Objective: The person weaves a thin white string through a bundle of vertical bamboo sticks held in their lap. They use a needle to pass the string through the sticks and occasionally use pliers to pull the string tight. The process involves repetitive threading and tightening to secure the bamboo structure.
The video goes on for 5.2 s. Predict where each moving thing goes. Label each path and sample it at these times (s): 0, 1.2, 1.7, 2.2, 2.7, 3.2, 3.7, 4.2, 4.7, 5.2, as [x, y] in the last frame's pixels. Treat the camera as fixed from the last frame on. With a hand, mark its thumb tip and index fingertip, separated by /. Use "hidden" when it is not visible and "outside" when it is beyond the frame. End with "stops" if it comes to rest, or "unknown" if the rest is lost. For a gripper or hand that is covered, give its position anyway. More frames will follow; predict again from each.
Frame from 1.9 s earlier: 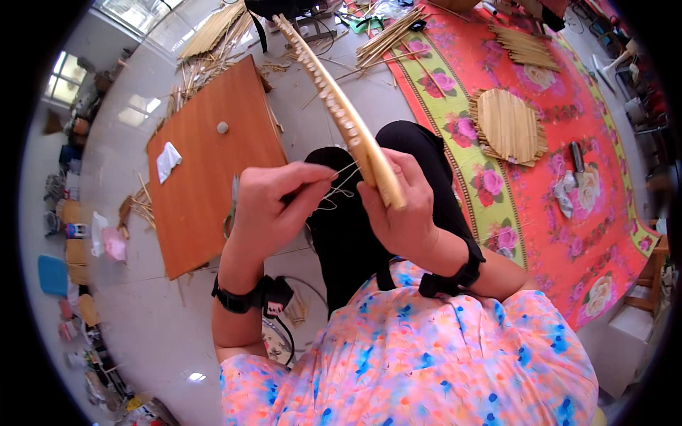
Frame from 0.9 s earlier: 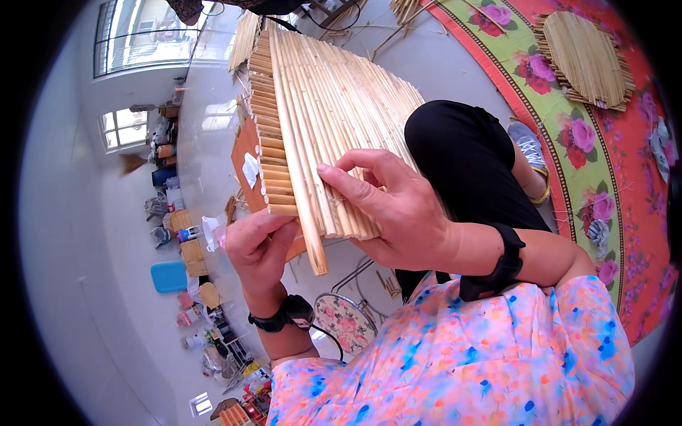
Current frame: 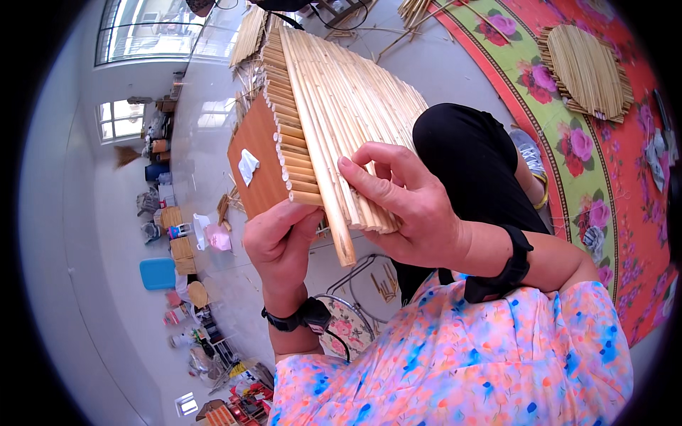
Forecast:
bamboo stick panel: [336, 122] [341, 119] [334, 121] [322, 131] [373, 124] [362, 126] [359, 128] [365, 126] [362, 123] [331, 139]
long metal needle: hidden hidden hidden hidden [348, 202] [358, 199] [360, 193] [358, 192] [355, 190] [350, 193]
thin white string: hidden hidden hidden [346, 207] [343, 215] [354, 195] [361, 198] [361, 198] [354, 203] [344, 223]
left hand: [315, 212]/[314, 204] [321, 208]/[319, 200] [325, 209]/[320, 198] [321, 220]/[299, 229] [330, 218]/[322, 198] [345, 211]/[339, 201] [345, 210]/[339, 199] [344, 212]/[338, 200] [341, 205]/[335, 199] [330, 206]/[328, 200]
right hand: [363, 219]/[340, 164] [368, 218]/[340, 171] [369, 217]/[350, 168] [385, 195]/[369, 157] [415, 181]/[432, 143] [406, 180]/[428, 143] [405, 180]/[422, 143] [413, 177]/[426, 143] [409, 182]/[419, 147] [375, 203]/[363, 156]

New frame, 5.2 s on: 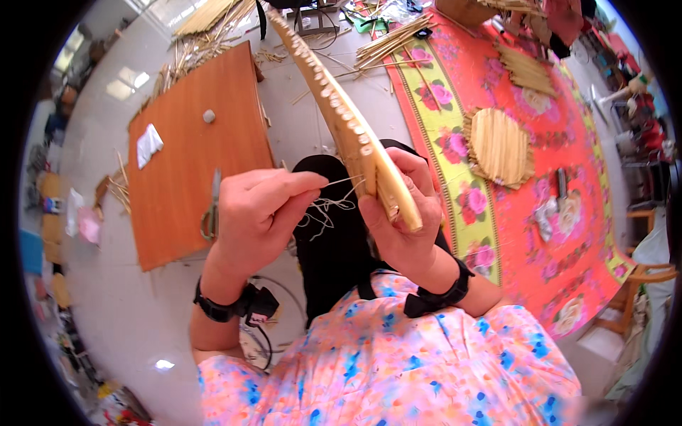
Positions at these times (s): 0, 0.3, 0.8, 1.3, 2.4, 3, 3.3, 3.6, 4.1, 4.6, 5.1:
bamboo stick panel: [343, 122] [323, 120] [329, 117] [330, 113] [331, 116] [329, 114] [321, 122] [323, 122] [323, 116] [336, 137] [336, 132]
long metal needle: [343, 180] hidden hidden hidden hidden hidden [295, 202] [329, 190] [319, 190] [357, 187] [359, 183]
left hand: [310, 190]/[317, 182] [289, 193]/[294, 188] [287, 195]/[289, 190] [285, 198]/[287, 191] [309, 192]/[310, 180] [298, 189]/[293, 192] [276, 207]/[252, 210] [307, 200]/[303, 171] [286, 201]/[277, 200] [216, 190]/[208, 186] [253, 201]/[252, 201]
right hand: [358, 198]/[375, 149] [332, 214]/[344, 158] [337, 219]/[350, 155] [342, 215]/[354, 155] [337, 221]/[355, 156] [349, 208]/[361, 167] [352, 206]/[360, 167] [357, 195]/[370, 168] [358, 207]/[361, 174] [370, 195]/[390, 177] [371, 190]/[389, 173]

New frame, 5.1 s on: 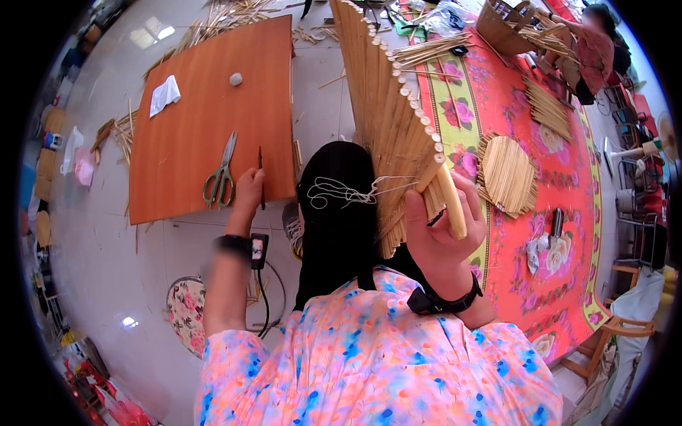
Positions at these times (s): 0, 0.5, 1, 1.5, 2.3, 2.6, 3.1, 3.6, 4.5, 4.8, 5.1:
bamboo stick panel: [392, 122] [391, 126] [388, 121] [383, 108] [400, 135] [399, 134] [399, 134] [399, 134] [399, 134] [399, 134] [401, 125]
long metal needle: [399, 177] [399, 172] [390, 163] [356, 171] [297, 186] [365, 237] [373, 242] [418, 267] [400, 276] [419, 286] [420, 255]
thin white string: [346, 192] [344, 195] [334, 195] [363, 171] [353, 202] [357, 206] [362, 209] [352, 209] [365, 204] [340, 197] [413, 183]
dark pliers: [261, 176] [354, 215] [382, 205] [377, 202] [279, 239] [324, 265] [346, 263] [283, 212] [261, 162] stops
left hand: [262, 174]/[261, 174] [332, 252]/[339, 253] [373, 240]/[375, 234] [377, 236]/[377, 231] [288, 273]/[286, 263] [326, 308]/[316, 303] [340, 303]/[325, 300] [280, 226]/[275, 224] [346, 213]/[352, 192] [403, 289]/[407, 276] [392, 210]/[386, 207]
right hand: [408, 186]/[430, 174] [407, 184]/[431, 173] [406, 178]/[429, 164] [403, 185]/[422, 161] [442, 195]/[465, 183] [402, 261]/[413, 239] [392, 253]/[395, 246] [427, 252]/[434, 255] [417, 273]/[414, 279] [423, 277]/[423, 278] [481, 230]/[496, 207]

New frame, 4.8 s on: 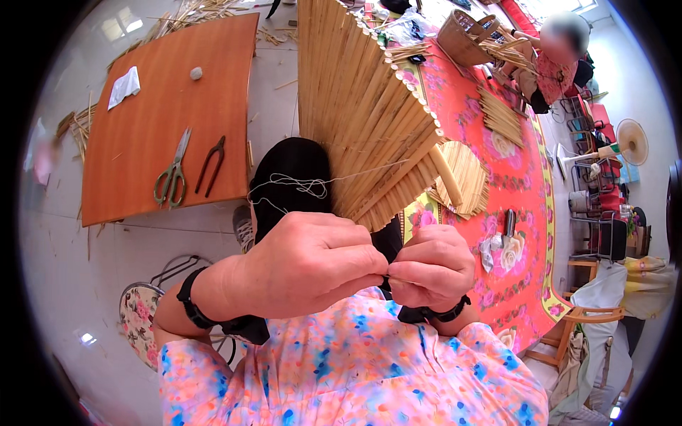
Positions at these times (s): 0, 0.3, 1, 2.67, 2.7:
bamboo stick panel: [362, 117] [364, 117] [365, 120] [316, 102] [314, 101]
long metal needle: [386, 276] [386, 243] [385, 160] [331, 165] [328, 166]
thin white string: [300, 185] [380, 167] [384, 167] [327, 183] [325, 184]
left hand: [370, 280]/[374, 265] [357, 195]/[352, 192] [345, 171]/[357, 157] [300, 170]/[318, 161] [295, 172]/[312, 162]
right hand: [388, 268]/[390, 267] [445, 219]/[458, 197] [387, 188]/[410, 162] [344, 197]/[372, 150] [341, 200]/[369, 150]

